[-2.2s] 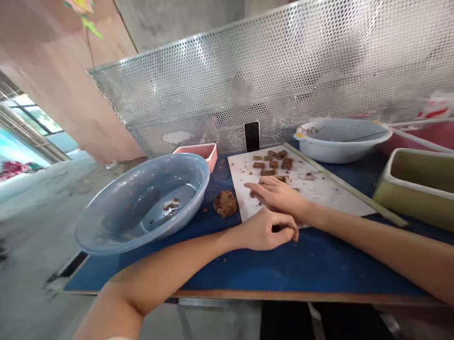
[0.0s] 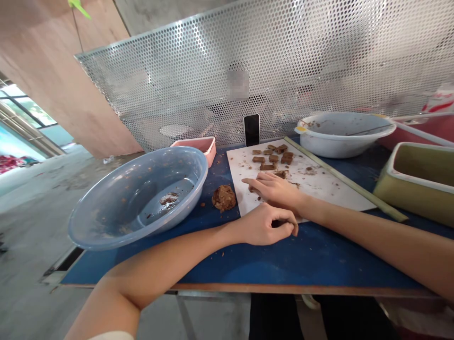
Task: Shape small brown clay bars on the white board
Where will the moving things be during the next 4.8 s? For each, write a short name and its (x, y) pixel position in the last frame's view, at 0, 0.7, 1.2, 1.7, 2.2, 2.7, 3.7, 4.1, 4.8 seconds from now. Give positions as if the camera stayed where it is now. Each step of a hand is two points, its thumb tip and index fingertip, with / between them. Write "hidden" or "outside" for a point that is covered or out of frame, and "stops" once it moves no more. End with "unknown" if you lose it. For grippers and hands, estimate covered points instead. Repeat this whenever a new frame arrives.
left hand: (292, 228)/(295, 238) (291, 231)/(296, 240) (275, 222)/(273, 220) (249, 208)/(244, 198) (250, 206)/(246, 203) (251, 207)/(247, 204) (252, 206)/(247, 205) stops
right hand: (258, 193)/(241, 182) (266, 183)/(251, 183) (268, 180)/(256, 184) (263, 186)/(254, 192) (260, 187)/(253, 191) (258, 189)/(252, 191) (259, 189)/(252, 192) stops

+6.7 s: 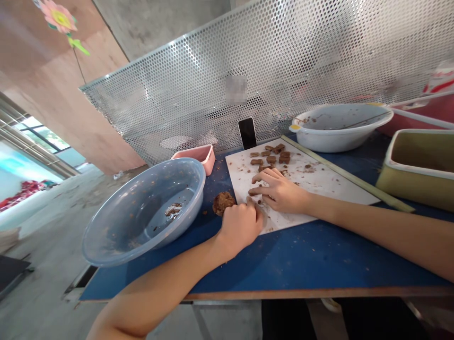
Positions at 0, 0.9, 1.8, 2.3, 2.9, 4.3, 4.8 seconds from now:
left hand: (256, 209)/(249, 204) (257, 209)/(252, 204) (257, 209)/(250, 202) (257, 209)/(251, 205) (257, 208)/(250, 201) (256, 209)/(249, 207) (256, 207)/(253, 192)

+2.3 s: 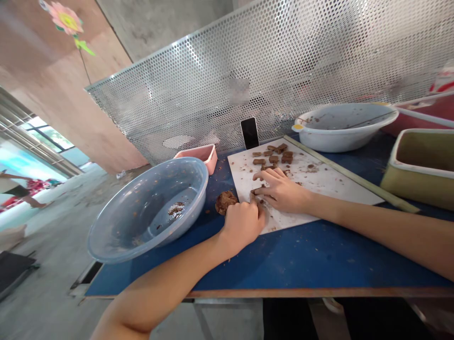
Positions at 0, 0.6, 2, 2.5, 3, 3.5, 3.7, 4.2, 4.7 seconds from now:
left hand: (259, 208)/(253, 204) (259, 207)/(252, 200) (259, 208)/(251, 206) (258, 206)/(255, 191) (301, 241)/(314, 222) (314, 256)/(328, 241) stops
right hand: (262, 192)/(255, 196) (263, 191)/(253, 195) (265, 191)/(256, 196) (262, 193)/(258, 193) (267, 174)/(273, 184) (264, 185)/(262, 187) (271, 199)/(274, 202) (274, 201)/(274, 205) (265, 176)/(267, 176)

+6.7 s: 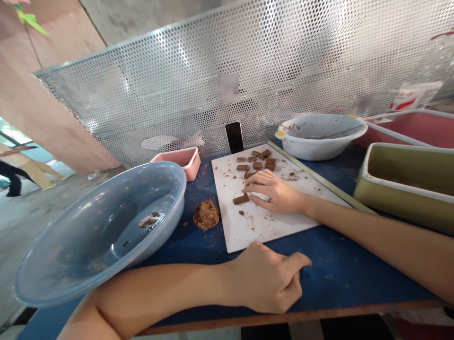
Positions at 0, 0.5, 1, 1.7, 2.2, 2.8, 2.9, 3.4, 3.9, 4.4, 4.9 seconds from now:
right hand: (250, 198)/(244, 196) (257, 194)/(247, 196) (257, 195)/(248, 198) (257, 193)/(246, 195) (256, 194)/(248, 198) (241, 216)/(241, 211) (239, 216)/(242, 213) (243, 203)/(238, 205) (243, 204)/(245, 209) (246, 203)/(241, 207) (243, 208)/(243, 210)

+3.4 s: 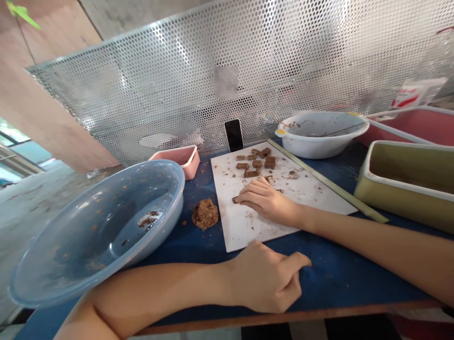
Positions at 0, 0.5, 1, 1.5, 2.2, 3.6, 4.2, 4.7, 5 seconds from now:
right hand: (242, 202)/(237, 204) (242, 203)/(245, 208) (245, 202)/(240, 206) (242, 207)/(242, 209) (242, 208)/(237, 205) (243, 201)/(235, 195) (243, 200)/(235, 198) (242, 203)/(245, 205) (240, 209)/(247, 205)

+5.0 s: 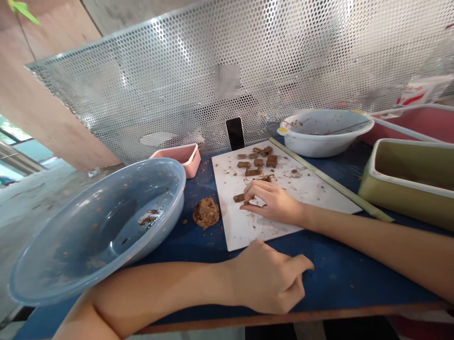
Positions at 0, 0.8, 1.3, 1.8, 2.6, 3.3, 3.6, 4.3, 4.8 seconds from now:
right hand: (241, 208)/(248, 204) (244, 202)/(247, 205) (244, 202)/(247, 202) (245, 203)/(243, 204) (243, 205)/(244, 207) (245, 204)/(242, 204) (248, 191)/(243, 191) (249, 182)/(247, 182) (248, 184)/(244, 184)

